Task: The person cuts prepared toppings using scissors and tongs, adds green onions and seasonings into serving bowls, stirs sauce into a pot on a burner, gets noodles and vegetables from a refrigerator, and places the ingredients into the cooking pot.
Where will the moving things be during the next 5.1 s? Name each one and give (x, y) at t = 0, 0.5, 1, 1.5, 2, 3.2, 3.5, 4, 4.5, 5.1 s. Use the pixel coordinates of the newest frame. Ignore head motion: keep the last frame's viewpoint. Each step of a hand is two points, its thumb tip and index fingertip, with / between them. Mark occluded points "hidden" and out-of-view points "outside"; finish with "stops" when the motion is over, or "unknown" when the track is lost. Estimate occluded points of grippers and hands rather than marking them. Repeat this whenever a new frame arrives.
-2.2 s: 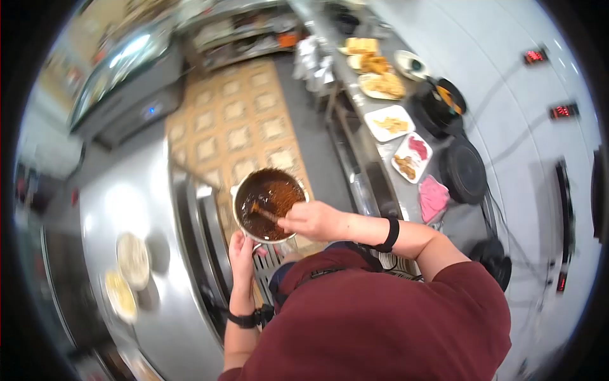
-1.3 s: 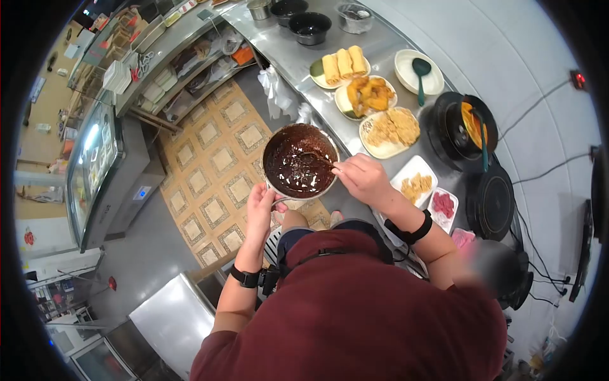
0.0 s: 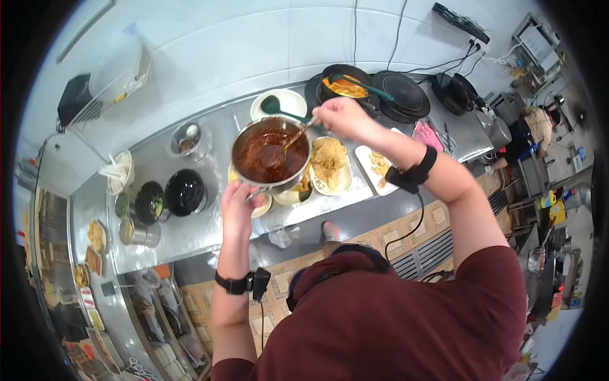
small steel pot of chili sauce: (271, 154) (341, 73) (322, 80) (326, 84) (327, 86) (325, 88) (323, 89) (348, 79) (452, 120) (512, 207)
metal sauce spoon: (293, 140) (367, 54) (371, 72) (370, 78) (367, 64) (364, 74) (364, 77) (378, 72) (460, 113) (514, 211)
left hand: (245, 183)/(249, 182) (324, 83)/(325, 85) (307, 90)/(307, 91) (309, 94)/(310, 96) (310, 96)/(310, 97) (308, 98)/(310, 100) (305, 100)/(306, 102) (329, 90)/(328, 89) (447, 119)/(444, 120) (508, 195)/(507, 196)
right hand: (314, 112)/(320, 123) (382, 43)/(383, 50) (375, 76)/(379, 76) (374, 82)/(378, 81) (387, 62)/(385, 69) (372, 69)/(373, 69) (373, 74)/(373, 74) (393, 67)/(393, 72) (490, 197)/(488, 198) (504, 265)/(503, 266)

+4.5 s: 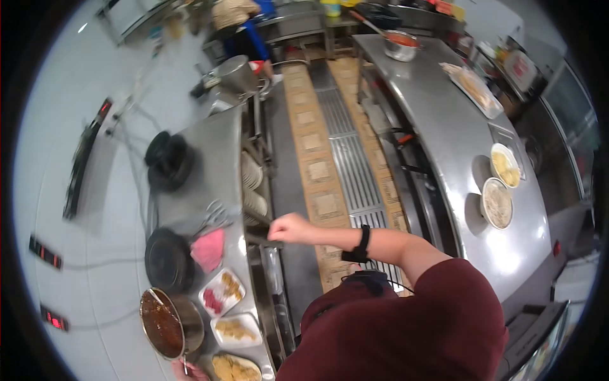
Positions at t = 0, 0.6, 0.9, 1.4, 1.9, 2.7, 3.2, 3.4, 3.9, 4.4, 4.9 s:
small steel pot of chili sauce: (169, 324) (313, 108) (358, 86) hidden hidden hidden hidden hidden hidden hidden hidden
metal sauce spoon: (158, 300) (320, 102) (364, 83) hidden hidden hidden hidden hidden hidden hidden hidden
dark green ladle: (162, 335) (162, 335) (162, 335) (162, 335) (162, 335) (162, 335) (162, 335) (162, 335) (165, 341) (152, 337) (150, 348)
left hand: (171, 353)/(173, 346) (294, 117)/(295, 117) (344, 87)/(344, 89) (371, 92)/(373, 93) (374, 88)/(374, 88) (408, 209)/(413, 219) (392, 368)/(391, 367) outside outside outside outside
right hand: (271, 238)/(273, 236) (396, 140)/(398, 140) (414, 122)/(413, 125) (410, 114)/(407, 117) (381, 102)/(377, 104) (210, 251)/(203, 253) (210, 260)/(200, 259) (198, 276)/(187, 276) (171, 339)/(167, 345) (144, 344)/(145, 341) (149, 351)/(146, 348)

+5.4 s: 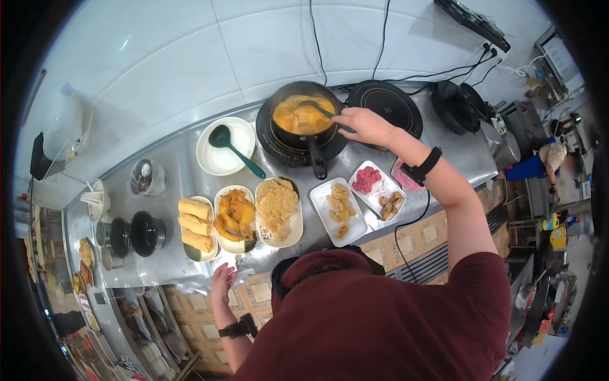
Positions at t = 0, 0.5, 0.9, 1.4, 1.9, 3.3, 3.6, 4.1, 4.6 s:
dark green ladle: (330, 115) (340, 118) (352, 103) (345, 112) hidden hidden hidden hidden hidden
white bowl with blue patterned rim: hidden hidden hidden hidden hidden (442, 141) (460, 148) (466, 314) outside
left hand: (226, 267)/(228, 264) (226, 268)/(228, 264) (230, 260)/(232, 257) (288, 207)/(291, 209) (415, 236)/(412, 234) (437, 145)/(439, 149) (456, 153)/(457, 155) (471, 293)/(469, 289) outside
right hand: (343, 131)/(337, 120) (362, 101)/(358, 109) (368, 114)/(365, 106) (388, 176)/(387, 151) (393, 367)/(396, 366) (438, 318)/(432, 319) (437, 328)/(432, 327) (408, 376)/(398, 370) outside

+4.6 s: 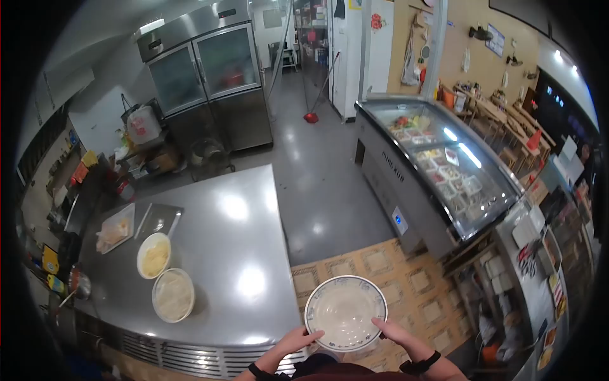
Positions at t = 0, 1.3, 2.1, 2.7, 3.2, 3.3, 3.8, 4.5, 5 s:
white bowl with blue patterned rim: (345, 313) (234, 120) (182, 106) (178, 102) (186, 97) (185, 98) (199, 79) (191, 83) (172, 101)
right-hinged frosted glass fridge door: (228, 63) (228, 63) (223, 56) (228, 59) (259, 54) (258, 55) (262, 59) (264, 57) (221, 59)
left-hinged frosted glass fridge door: (176, 79) (176, 79) (176, 79) (176, 79) (176, 79) (176, 79) (173, 74) (168, 74) (147, 94)
left hand: (320, 332)/(319, 337) (232, 121)/(231, 127) (181, 104)/(180, 111) (170, 104)/(175, 106) (177, 98)/(182, 100) (176, 98)/(180, 100) (191, 74)/(196, 75) (181, 80)/(187, 81) (160, 100)/(163, 101)
right hand: (373, 318)/(372, 331) (277, 107)/(280, 111) (201, 74)/(203, 72) (213, 72)/(214, 75) (236, 66)/(244, 67) (235, 65)/(243, 66) (243, 69)/(246, 69) (243, 76)/(247, 75) (205, 81)/(209, 77)

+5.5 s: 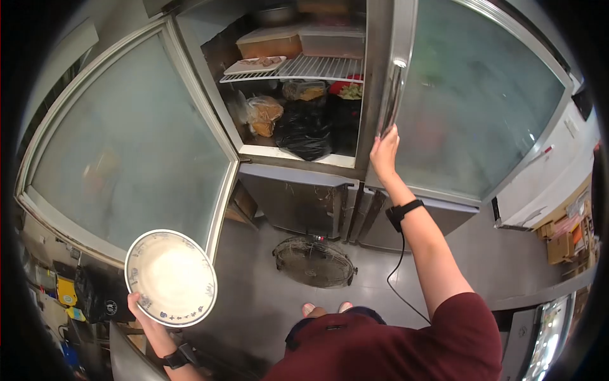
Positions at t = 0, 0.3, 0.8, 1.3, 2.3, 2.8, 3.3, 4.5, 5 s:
white bowl with blue patterned rim: (171, 278) (181, 256) (220, 196) (223, 186) (231, 189) (244, 177) (287, 131) (287, 172) (285, 169)
right-hinged frosted glass fridge door: (481, 105) (459, 92) stops
black plastic bag: (306, 129) (306, 129) (290, 114) (298, 122) (304, 136) (303, 128) (304, 109) (304, 109) (283, 113)
handful of bean sprouts: hidden hidden hidden hidden hidden (310, 109) (318, 95) (281, 170) (286, 165)
left hand: (137, 293)/(145, 273) (154, 281)/(159, 264) (194, 210)/(208, 199) (199, 197)/(212, 189) (208, 203)/(220, 193) (219, 188)/(233, 179) (270, 138)/(282, 134) (265, 186)/(277, 176) (260, 183)/(275, 174)
right hand: (379, 140)/(394, 124) (332, 150)/(335, 132) (261, 128)/(265, 116) (285, 155)/(288, 153) (314, 136)/(319, 126) (310, 108)/(313, 101) (318, 92)/(323, 88) (289, 176)/(283, 166) (300, 95)/(300, 95)

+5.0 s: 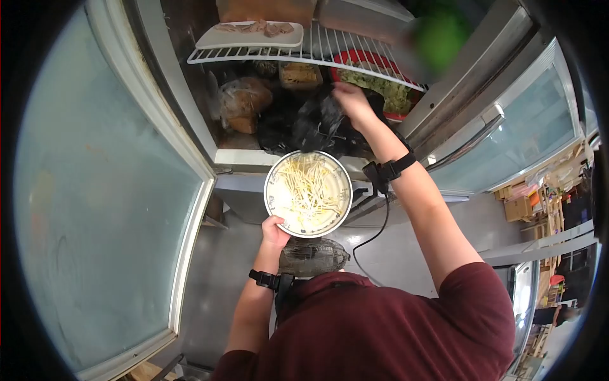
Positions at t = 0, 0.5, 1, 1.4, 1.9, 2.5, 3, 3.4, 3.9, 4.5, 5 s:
white bowl with blue patterned rim: (307, 193) (280, 194) (276, 199) (281, 194) (312, 141) (305, 236) (398, 302) (411, 295) (425, 287) (429, 300) (433, 303)
left-hinged frosted glass fridge door: (103, 190) (103, 190) (103, 190) (103, 190) (103, 190) (103, 190) (66, 190) (107, 132) (173, 78) hidden hidden
black plastic bag: (314, 122) (308, 125) (305, 75) (305, 75) (305, 75) (305, 75) (305, 75) (305, 75) hidden hidden hidden
handful of bean sprouts: (307, 188) (281, 186) (279, 190) (281, 186) (312, 139) hidden hidden hidden hidden hidden hidden
handful of chopped lettuce: hidden hidden hidden hidden (351, 84) (306, 234) (397, 302) (410, 295) (425, 287) (428, 300) (432, 303)
left hand: (280, 221)/(289, 199) (253, 227)/(263, 200) (246, 230)/(256, 207) (250, 221)/(261, 201) (291, 164)/(299, 145) (281, 273)/(286, 243) (86, 371)/(83, 356) unknown
right hand: (332, 90)/(327, 89) (327, 125)/(341, 128) (371, 81)/(386, 89) (387, 73)/(389, 79) (359, 72)/(360, 69) (347, 219)/(346, 220) (427, 302)/(423, 308) unknown

